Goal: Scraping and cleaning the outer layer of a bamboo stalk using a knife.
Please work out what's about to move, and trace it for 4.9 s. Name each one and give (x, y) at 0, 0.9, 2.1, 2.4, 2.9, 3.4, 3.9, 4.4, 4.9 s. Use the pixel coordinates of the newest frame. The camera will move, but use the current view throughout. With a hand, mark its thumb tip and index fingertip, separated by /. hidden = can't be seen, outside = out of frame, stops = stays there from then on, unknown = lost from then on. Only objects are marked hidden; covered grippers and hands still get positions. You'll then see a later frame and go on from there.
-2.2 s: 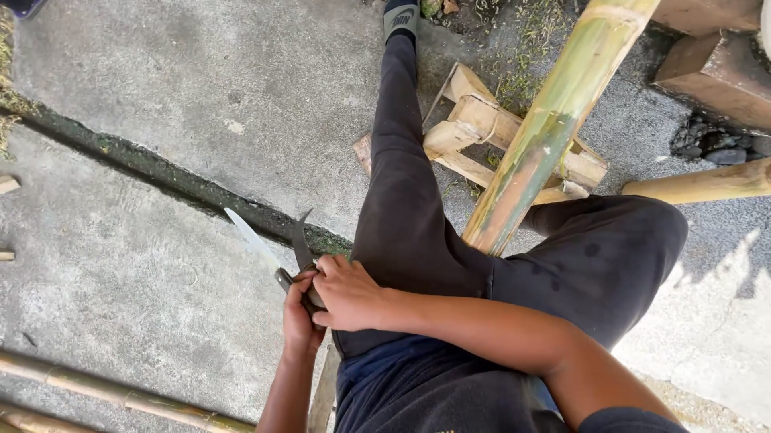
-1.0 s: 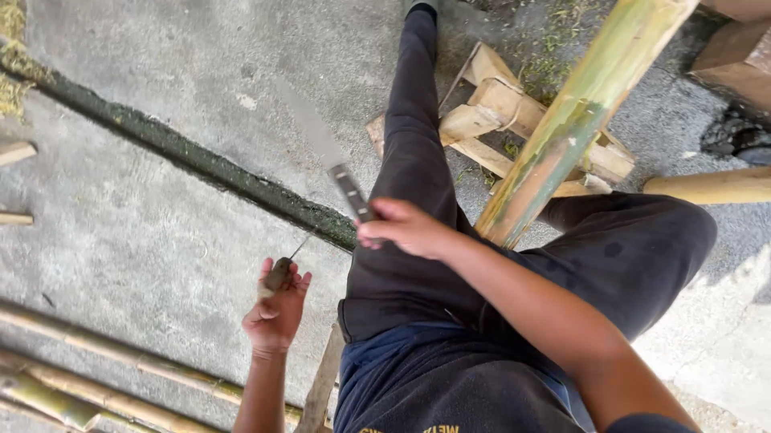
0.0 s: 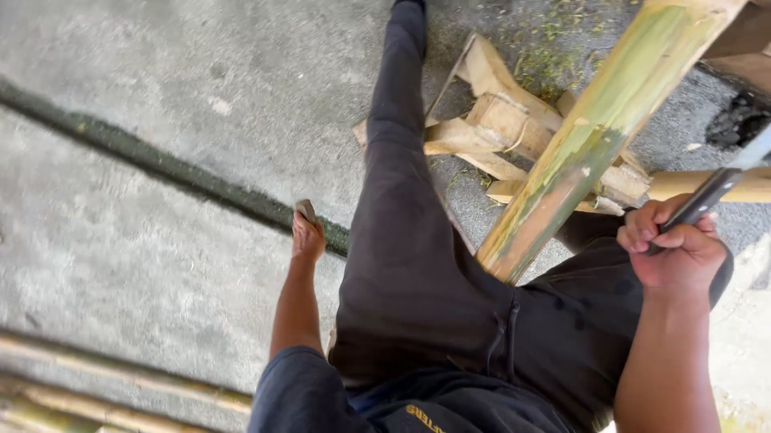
straight knife with dark handle: (740, 165) (673, 190) (709, 112) (617, 127) (631, 108) (630, 98) (627, 99) (627, 98) (642, 72)
curved hooked knife: (307, 214) (339, 184) hidden hidden hidden hidden hidden hidden hidden
left hand: (319, 221)/(294, 210) (350, 190)/(331, 179) (567, 130)/(570, 97) (527, 127)/(516, 114) (635, 55)/(572, 41) (663, 33)/(616, 33) (649, 20)/(620, 30) (649, 10)/(600, 30) outside/(612, 16)
right hand: (664, 247)/(663, 235) (643, 225)/(637, 225) (653, 156)/(648, 147) (622, 148)/(625, 176) (615, 114)/(633, 137) (611, 99)/(639, 117) (607, 105)/(635, 121) (606, 100)/(633, 122) (620, 75)/(645, 95)

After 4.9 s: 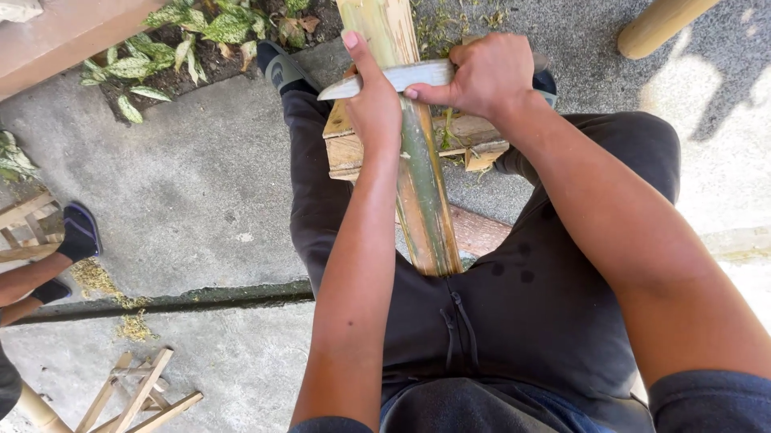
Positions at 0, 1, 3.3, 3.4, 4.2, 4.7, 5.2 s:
straight knife with dark handle: (436, 73) (436, 69) hidden (419, 15) (433, 18) outside outside
left hand: (351, 37)/(376, 57) (348, 33)/(380, 57) outside/(380, 15) outside/(379, 13) outside/(355, 13) outside/(360, 3) outside

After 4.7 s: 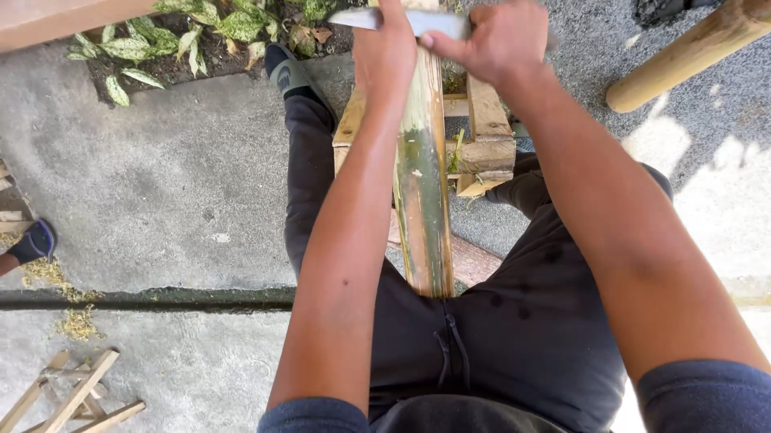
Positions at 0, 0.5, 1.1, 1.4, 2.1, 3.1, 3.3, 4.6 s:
straight knife with dark handle: (446, 26) (448, 22) (446, 25) (442, 25) (431, 30) (532, 36) (531, 35) (519, 21)
partly scraped green bamboo stalk: (422, 114) (422, 114) (422, 114) (422, 114) (422, 114) (431, 132) stops
left hand: outside/(393, 27) outside/(376, 8) outside/(385, 10) outside/(363, 1) outside/(365, 5) (409, 28)/(386, 28) (374, 22)/(371, 46) (466, 104)/(376, 74)
right hand: (431, 49)/(479, 41) (422, 38)/(474, 49) (424, 36)/(467, 59) (417, 25)/(462, 46) (416, 29)/(442, 68) (553, 31)/(524, 99) (548, 31)/(525, 99) (529, 38)/(524, 97)

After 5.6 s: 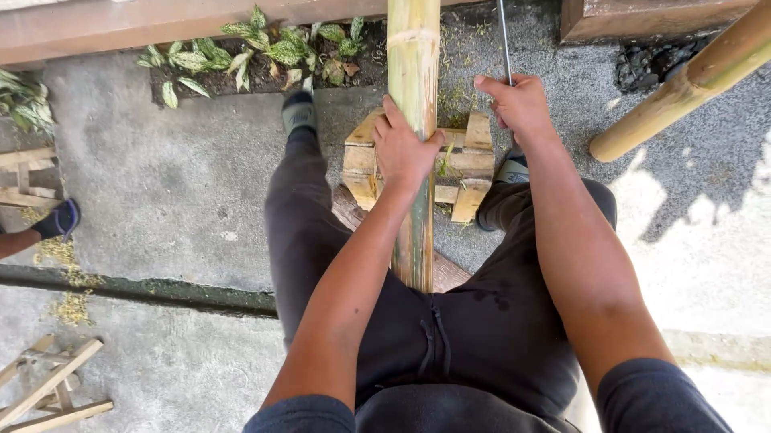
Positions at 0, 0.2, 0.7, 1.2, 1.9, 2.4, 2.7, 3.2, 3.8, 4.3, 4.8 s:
straight knife with dark handle: (507, 66) (511, 59) (512, 41) (520, 108) (478, 71) (475, 65) (476, 49) (473, 36) (463, 50) (460, 115) (462, 106)
partly scraped green bamboo stalk: (413, 114) (418, 115) (452, 112) (464, 118) (441, 133) (442, 131) (447, 123) (453, 125) (451, 134) (448, 145) (448, 145)
left hand: (441, 136)/(379, 97) (447, 138)/(385, 100) (472, 195)/(415, 147) (464, 196)/(419, 153) (456, 206)/(405, 161) (454, 201)/(401, 159) (461, 214)/(406, 185) (449, 217)/(428, 196) (437, 220)/(438, 197) (400, 124)/(407, 117) (415, 89)/(422, 91)
right hand: (479, 79)/(494, 95) (481, 75)/(491, 93) (474, 54)/(483, 67) (488, 56)/(489, 66) (437, 82)/(450, 88) (436, 76)/(448, 78) (438, 59)/(451, 66) (433, 86)/(463, 91) (433, 89)/(468, 99) (447, 131)/(490, 146) (442, 120)/(492, 116)

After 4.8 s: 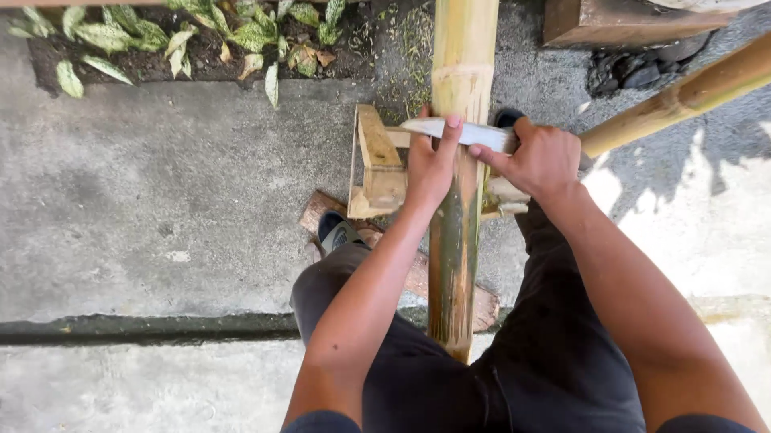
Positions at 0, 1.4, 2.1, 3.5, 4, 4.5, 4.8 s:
straight knife with dark handle: (492, 138) (499, 119) (495, 119) (480, 100) (492, 125) (488, 104) (481, 108)
left hand: (453, 120)/(439, 113) (446, 74)/(447, 92) (444, 69)/(449, 90) (445, 38)/(455, 79) (461, 76)/(448, 76) (461, 48)/(462, 84) (466, 49)/(442, 77)
right hand: (472, 154)/(520, 150) (473, 137)/(527, 135) (472, 133)/(525, 133) (461, 109)/(503, 122) (467, 137)/(520, 141) (467, 114)/(513, 123) (463, 113)/(502, 134)

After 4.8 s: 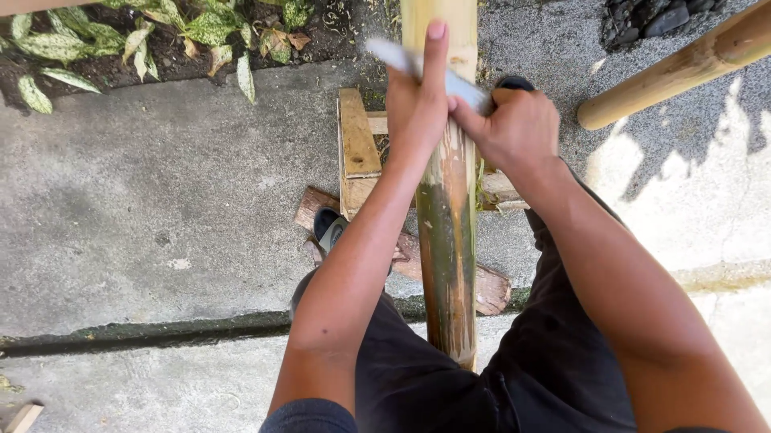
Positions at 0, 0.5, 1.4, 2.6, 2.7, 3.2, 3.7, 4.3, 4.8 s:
straight knife with dark handle: (470, 95) (486, 90) (488, 116) (494, 201) (492, 204) (489, 200) (488, 196) (490, 191) (489, 183)
left hand: (439, 35)/(423, 62) (427, 34)/(446, 64) (432, 60)/(416, 63) (435, 182)/(418, 150) (432, 183)/(420, 151) (410, 162)/(428, 140) (413, 154)/(430, 144) (407, 145)/(429, 142) (408, 135)/(431, 128)
right hand: (449, 104)/(498, 123) (460, 108)/(521, 90) (460, 132)/(519, 124) (467, 218)/(529, 206) (464, 221)/(527, 210) (460, 222)/(525, 206) (459, 219)/(526, 207) (456, 215)/(526, 203) (456, 209)/(528, 200)

